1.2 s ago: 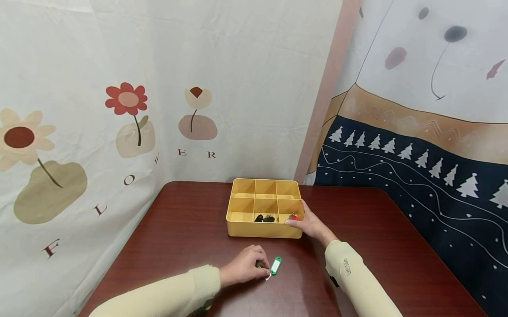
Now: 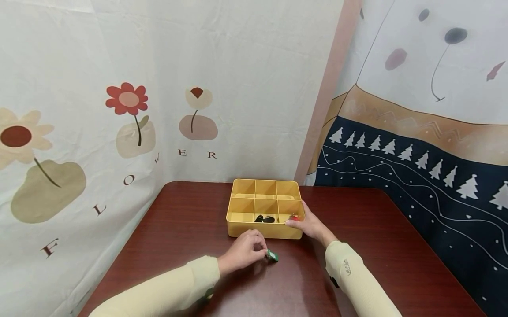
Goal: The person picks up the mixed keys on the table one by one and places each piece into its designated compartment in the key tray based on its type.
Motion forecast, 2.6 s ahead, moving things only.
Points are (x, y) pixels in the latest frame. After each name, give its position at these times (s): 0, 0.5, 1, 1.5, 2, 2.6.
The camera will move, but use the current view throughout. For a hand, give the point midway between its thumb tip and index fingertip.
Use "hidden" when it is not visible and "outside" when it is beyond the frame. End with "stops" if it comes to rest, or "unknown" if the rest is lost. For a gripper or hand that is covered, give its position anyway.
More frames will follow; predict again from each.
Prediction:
key with green tag: (271, 255) (262, 232) (251, 214) (242, 204) (240, 203) (239, 219)
left hand: (259, 254) (254, 230) (244, 208) (235, 196) stops

